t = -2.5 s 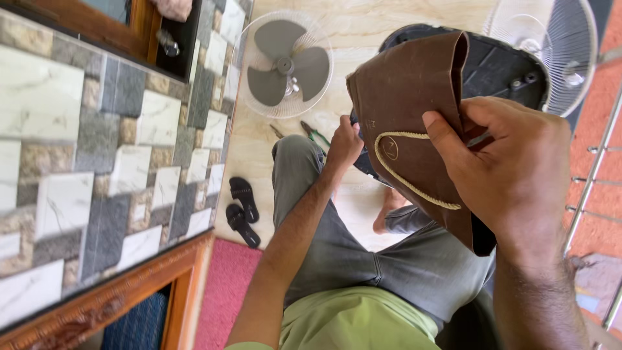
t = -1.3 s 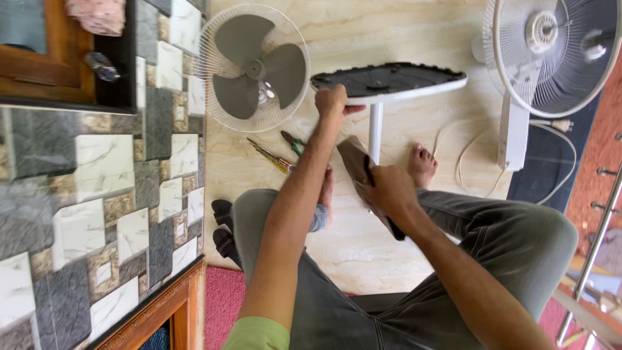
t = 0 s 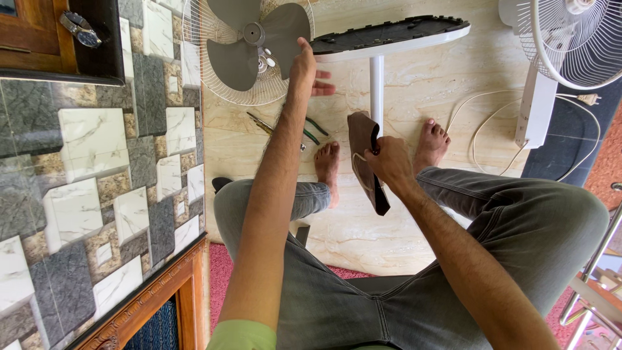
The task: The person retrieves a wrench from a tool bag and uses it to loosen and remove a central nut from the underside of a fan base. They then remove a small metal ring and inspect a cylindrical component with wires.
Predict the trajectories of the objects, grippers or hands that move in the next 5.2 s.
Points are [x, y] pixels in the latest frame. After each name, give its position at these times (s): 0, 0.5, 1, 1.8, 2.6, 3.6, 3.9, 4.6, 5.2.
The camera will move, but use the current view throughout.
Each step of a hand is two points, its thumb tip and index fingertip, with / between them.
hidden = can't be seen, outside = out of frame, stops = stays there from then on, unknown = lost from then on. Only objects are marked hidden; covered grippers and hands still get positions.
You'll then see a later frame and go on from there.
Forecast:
brown tool bag with rope handle: [365, 160] [370, 163] [389, 172] [395, 153] [386, 152] [387, 170] [390, 175] [401, 183] [379, 166]
left hand: [300, 38]/[311, 56] [380, 139]/[371, 158] [363, 144]/[357, 161] [348, 150]/[348, 116] [348, 148]/[340, 103] [348, 169]/[343, 118] [354, 171]/[352, 118] [356, 174]/[361, 134] [339, 160]/[342, 124]
right hand: [366, 151]/[375, 154] [377, 148]/[379, 151] [378, 175]/[384, 124] [436, 140]/[434, 115] [407, 196]/[403, 155] [362, 185]/[351, 171] [360, 189]/[349, 174] [354, 181]/[353, 176] [376, 166]/[379, 157]

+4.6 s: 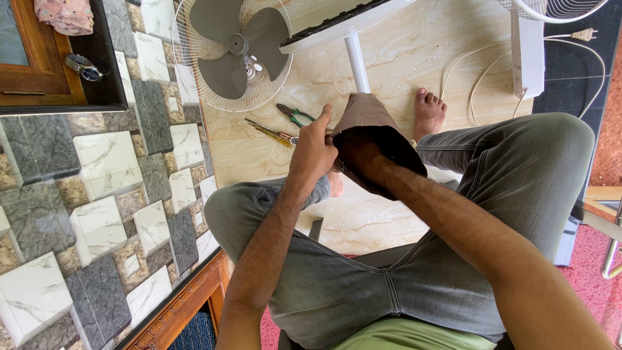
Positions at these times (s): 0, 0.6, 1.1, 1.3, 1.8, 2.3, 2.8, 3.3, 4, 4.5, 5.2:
brown tool bag with rope handle: [373, 142] [332, 135] [334, 121] [331, 124] [311, 127] [322, 132] [318, 123] [310, 132] [333, 136] [339, 136] [322, 155]
rusty open-ended wrench: hidden hidden hidden hidden [392, 124] [444, 43] [412, 98] hidden hidden hidden hidden
left hand: [329, 142]/[327, 103] [309, 130]/[305, 96] [309, 134]/[310, 94] [310, 133]/[307, 93] [298, 128]/[294, 87] [299, 131]/[294, 94] [292, 136]/[287, 103] [296, 139]/[295, 94] [306, 139]/[309, 98] [318, 127]/[314, 88] [303, 135]/[306, 98]
right hand: [338, 156]/[338, 152] [348, 132]/[349, 122] [375, 132]/[380, 127] [364, 139]/[368, 133] [421, 115]/[409, 112] [479, 53]/[480, 52] [393, 101]/[382, 95] [310, 122]/[299, 109] [322, 143]/[313, 136] [330, 135]/[325, 130] [337, 170]/[341, 172]

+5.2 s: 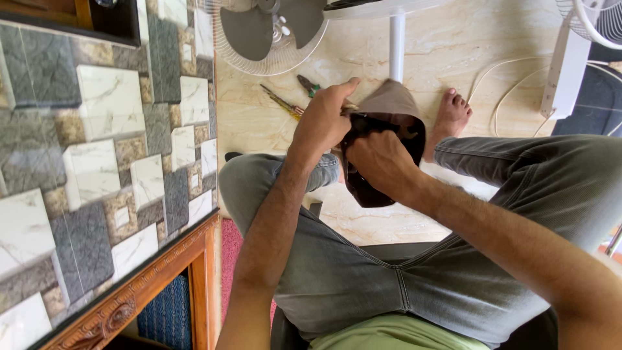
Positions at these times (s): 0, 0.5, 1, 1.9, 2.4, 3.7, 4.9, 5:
brown tool bag with rope handle: [387, 138] [375, 146] [302, 64] [217, 103] [212, 110] [219, 115] stops
fan base with black underside and white pole: [397, 5] [397, 5] [397, 5] [397, 5] [397, 5] outside [426, 91] [423, 99]
rusty open-ended wrench: hidden hidden [450, 57] [413, 74] [405, 84] [468, 3] [567, 75] [513, 88]
rusty open-ended wrench: hidden hidden [461, 119] [441, 108] [435, 115] [483, 57] hidden hidden
left hand: [343, 116]/[355, 77] [350, 124]/[343, 116] [243, 79]/[244, 68] [198, 131]/[218, 126] [189, 126]/[199, 118] outside [369, 154]/[355, 138] [367, 160]/[352, 143]
right hand: [366, 160]/[370, 163] [364, 172]/[363, 169] [467, 71]/[450, 63] [422, 75]/[415, 76] [415, 87]/[406, 84] [484, 2]/[466, 3] [563, 104]/[543, 96] [514, 124]/[500, 117]

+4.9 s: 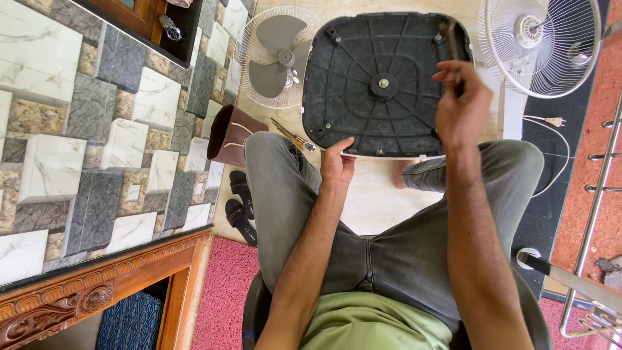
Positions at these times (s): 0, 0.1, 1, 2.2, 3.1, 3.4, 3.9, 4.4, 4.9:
fan base with black underside and white pole: [386, 86] [384, 89] [374, 105] [383, 120] stops
rusty open-ended wrench: [454, 56] [430, 68] [367, 120] [346, 137] [346, 137] [346, 137] [391, 129] [403, 123] [399, 134]
rusty open-ended wrench: hidden hidden [407, 153] [376, 149] [379, 153] stops
left hand: [349, 138]/[339, 127] [348, 143]/[338, 131] [326, 160]/[290, 120] [320, 98]/[300, 75] [310, 92]/[295, 83] [310, 92]/[294, 82] [310, 93]/[295, 82] [312, 93]/[295, 83] [315, 94]/[296, 82]
right hand: [453, 71]/[442, 65] [431, 87]/[423, 82] [375, 138]/[365, 126] [374, 144]/[369, 128] [381, 170]/[385, 157] [358, 146]/[369, 138] [399, 134]/[395, 130] [417, 121]/[412, 116] [393, 137]/[397, 136]

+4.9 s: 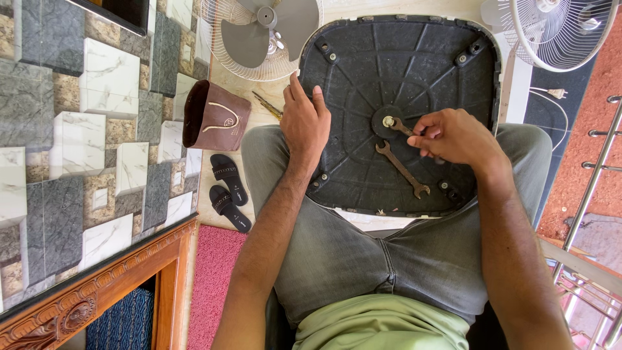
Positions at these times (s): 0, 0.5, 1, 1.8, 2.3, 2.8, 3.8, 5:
rusty open-ended wrench: [418, 136] [430, 105] [424, 117] [418, 125] [417, 132] [418, 134] [415, 134] [419, 129]
left hand: [317, 90]/[292, 74] [318, 88]/[292, 73] [318, 87]/[292, 73] [319, 86]/[293, 73] [335, 91]/[295, 77] [333, 94]/[311, 92] [376, 141]/[339, 109] [309, 75]/[288, 78]
right hand: [413, 141]/[417, 139] [428, 100]/[447, 87] [428, 112]/[440, 109] [411, 130]/[421, 122] [412, 138]/[424, 135] [396, 157]/[424, 136] [413, 142]/[411, 126] [413, 134]/[417, 119]

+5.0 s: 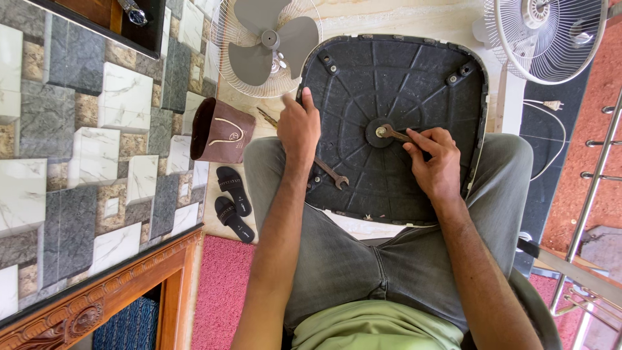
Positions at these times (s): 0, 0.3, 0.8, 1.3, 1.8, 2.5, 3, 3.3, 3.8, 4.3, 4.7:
rusty open-ended wrench: [410, 139] [410, 137] [410, 139] [409, 143] [409, 146] [410, 141] [409, 138] [410, 135] [399, 115] [381, 106] hidden
left hand: [305, 89]/[286, 92] [307, 88]/[302, 106] [311, 93]/[296, 100] [395, 156]/[377, 121] [424, 207]/[415, 160] [417, 239]/[426, 199] [434, 206]/[438, 177] [434, 208]/[440, 178] [434, 213]/[442, 179] [434, 213]/[440, 180] [435, 212]/[444, 176]
right hand: [404, 144]/[408, 130] [406, 142]/[407, 130] [414, 152]/[405, 132] [416, 154]/[407, 133] [413, 153]/[405, 137] [424, 153]/[425, 139] [425, 146]/[437, 118] [426, 140]/[436, 120] [414, 97]/[429, 81] [372, 91]/[381, 67] [336, 139]/[324, 118]

